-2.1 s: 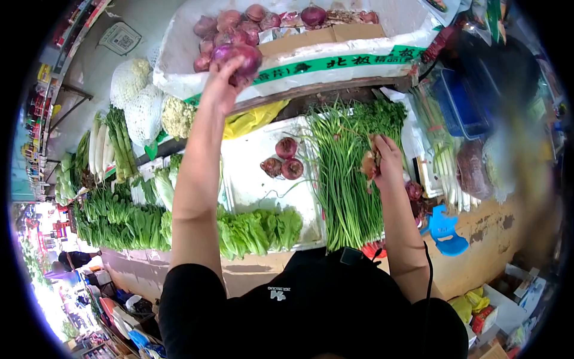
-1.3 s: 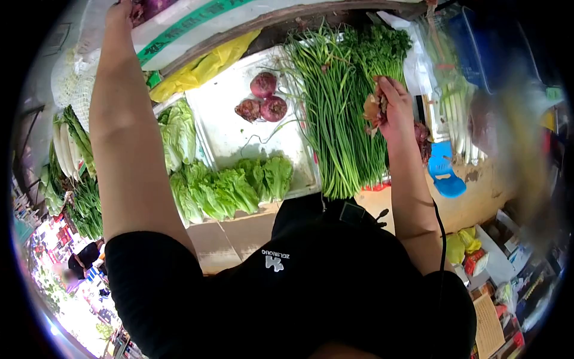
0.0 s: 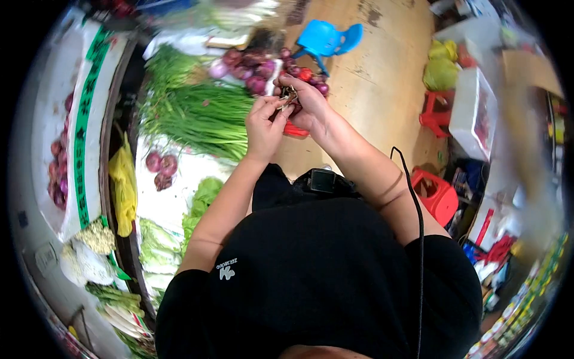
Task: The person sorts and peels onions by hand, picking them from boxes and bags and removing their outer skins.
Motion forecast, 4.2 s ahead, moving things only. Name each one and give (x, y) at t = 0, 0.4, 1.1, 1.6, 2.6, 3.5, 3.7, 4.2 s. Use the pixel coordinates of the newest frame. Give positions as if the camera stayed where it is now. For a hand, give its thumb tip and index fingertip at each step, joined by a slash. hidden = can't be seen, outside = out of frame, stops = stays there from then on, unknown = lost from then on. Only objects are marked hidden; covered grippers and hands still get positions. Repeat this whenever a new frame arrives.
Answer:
handful of dry onion skins: (287, 99) (426, 126) (481, 129) hidden hidden hidden hidden hidden
copper-red onion: hidden hidden hidden hidden (231, 59) (231, 59) (227, 60) (217, 65)
left hand: (291, 109)/(287, 100) (425, 133)/(425, 124) (442, 88)/(442, 82) (417, 104)/(411, 99) (337, 214)/(329, 214) (248, 198)/(245, 201) (228, 177)/(223, 175) (224, 166)/(218, 163)
right hand: (283, 78)/(278, 82) (428, 115)/(426, 116) (487, 125)/(485, 125) (483, 115)/(483, 121) (374, 58)/(372, 57) (238, 52)/(226, 46) (225, 55)/(218, 54) (218, 68)/(208, 58)

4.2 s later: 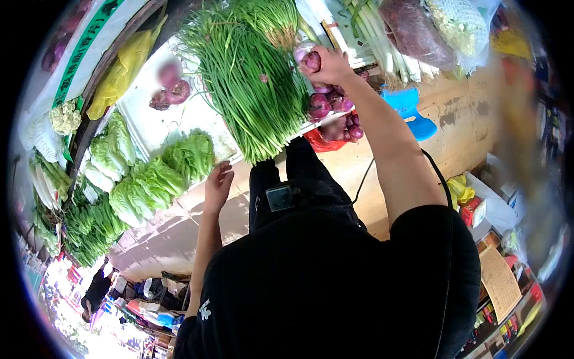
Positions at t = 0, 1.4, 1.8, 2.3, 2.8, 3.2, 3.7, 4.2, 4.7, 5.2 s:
copper-red onion: (311, 62) (175, 150) (184, 151) (179, 139) (195, 136) (196, 133) (203, 103) (207, 83) (64, 56) hidden
left hand: (231, 173)/(228, 163) (139, 173)/(157, 158) (138, 170)/(173, 154) (152, 185)/(152, 147) (173, 193)/(166, 148) (169, 185)/(174, 142) (155, 130)/(185, 121) (156, 103)/(181, 80) unknown
right hand: (312, 75)/(314, 52) (174, 198)/(139, 181) (172, 186)/(167, 170) (191, 178)/(179, 157) (193, 136)/(192, 124) (205, 123)/(204, 113) (242, 100)/(232, 96) (220, 66)/(216, 63) (216, 49)/(215, 44) (216, 58)/(218, 54)

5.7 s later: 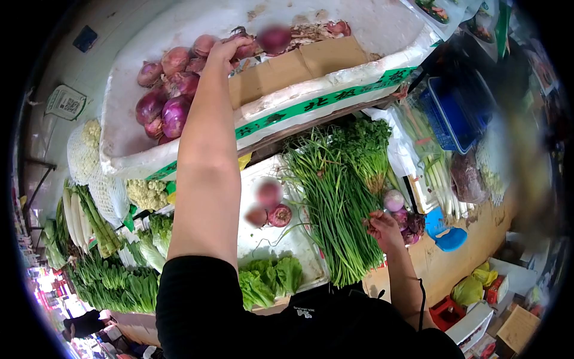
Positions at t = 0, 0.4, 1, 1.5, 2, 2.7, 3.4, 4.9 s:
large magenta onion: (269, 193) (269, 193) (269, 193) (269, 193) (269, 193) (269, 193) (266, 203) (289, 229)
small flaky red onion: (242, 47) (239, 50) (230, 51) (223, 53) (223, 53) (223, 53) hidden hidden
left hand: (251, 41)/(235, 41) (250, 65)/(230, 49) (243, 80)/(225, 56) (249, 84)/(245, 62) (215, 55)/(194, 33) (151, 82)/(134, 68) (264, 213)/(261, 205) (288, 257)/(298, 230)
right hand: (373, 219)/(373, 215) (369, 217)/(369, 213) (367, 224)/(367, 219) (368, 228)/(368, 224) (366, 224)/(366, 219) (348, 228)/(347, 223) (375, 230)/(374, 226) (338, 236)/(331, 229)

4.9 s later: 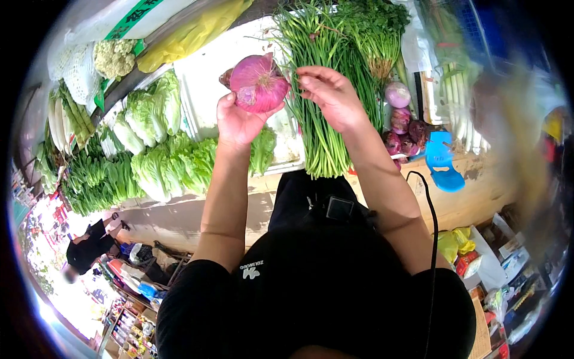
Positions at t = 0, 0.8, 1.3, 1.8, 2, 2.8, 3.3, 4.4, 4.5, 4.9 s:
large magenta onion: (258, 84) (256, 119) (260, 118) (258, 118) (270, 112) (285, 116) (290, 121) (288, 129) (287, 129) (266, 108)
left hand: (229, 93)/(256, 69) (224, 143)/(253, 109) (222, 138)/(262, 110) (216, 128)/(264, 104) (226, 126)/(281, 112) (245, 134)/(281, 115) (278, 150)/(277, 114) (289, 165)/(269, 117) (279, 160)/(271, 117) (227, 125)/(291, 112)
right hand: (305, 77)/(299, 71) (271, 130)/(265, 124) (306, 106)/(295, 104) (292, 149)/(286, 105) (282, 161)/(284, 108) (327, 103)/(302, 106) (317, 110)/(294, 99) (326, 129)/(331, 125) (322, 138)/(328, 133) (373, 86)/(353, 91)

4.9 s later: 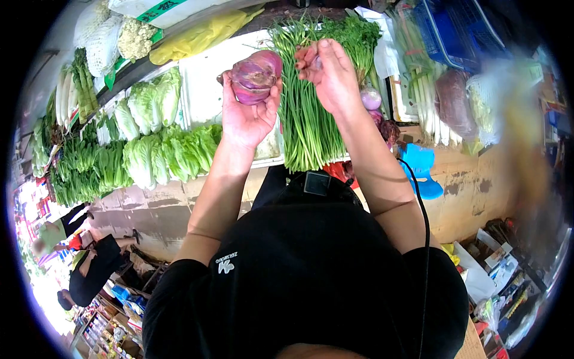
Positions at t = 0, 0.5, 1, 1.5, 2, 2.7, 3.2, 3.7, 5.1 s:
large magenta onion: (254, 79) (258, 67) (266, 43) outside outside hidden hidden hidden hidden
round red onion: hidden hidden hidden (248, 68) (248, 68) (248, 68) (248, 68) (252, 73) (277, 77)
left hand: (226, 75)/(272, 73) (235, 65)/(272, 59) (242, 36)/(261, 34) outside outside (184, 3)/outside (241, 87)/(240, 70) (254, 87)/(255, 65) (234, 86)/(235, 69)
right hand: (321, 43)/(309, 47) (281, 48)/(273, 53) (295, 25)/(275, 36) outside outside (322, 9)/(312, 16) (311, 55)/(304, 53) (309, 66)/(304, 67) (302, 80)/(290, 78)

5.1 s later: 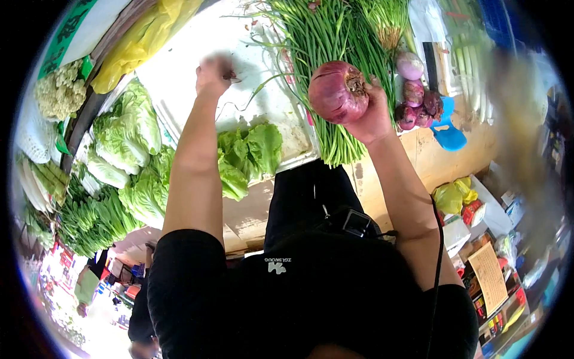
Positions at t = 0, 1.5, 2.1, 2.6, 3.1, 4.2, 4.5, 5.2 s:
round red onion: (339, 92) (451, 279) (450, 276) (439, 272) (446, 276) stops
dark rough-skinned onion: (219, 69) (463, 262) (466, 271) (458, 272) (456, 275) (457, 279) (456, 277) (451, 278)
left hand: (229, 82)/(222, 56) (472, 260)/(465, 260) (473, 270)/(466, 267) (465, 271)/(457, 270) (461, 274)/(457, 272) (457, 281)/(461, 275) (456, 279)/(459, 274) (450, 276)/(452, 278)
right hand: (366, 81)/(337, 72) (449, 276)/(449, 270) (445, 277)/(446, 274) (437, 274)/(438, 270) (456, 278)/(456, 273) (453, 279)/(456, 278) (451, 278)/(454, 276) (450, 279)/(452, 274)

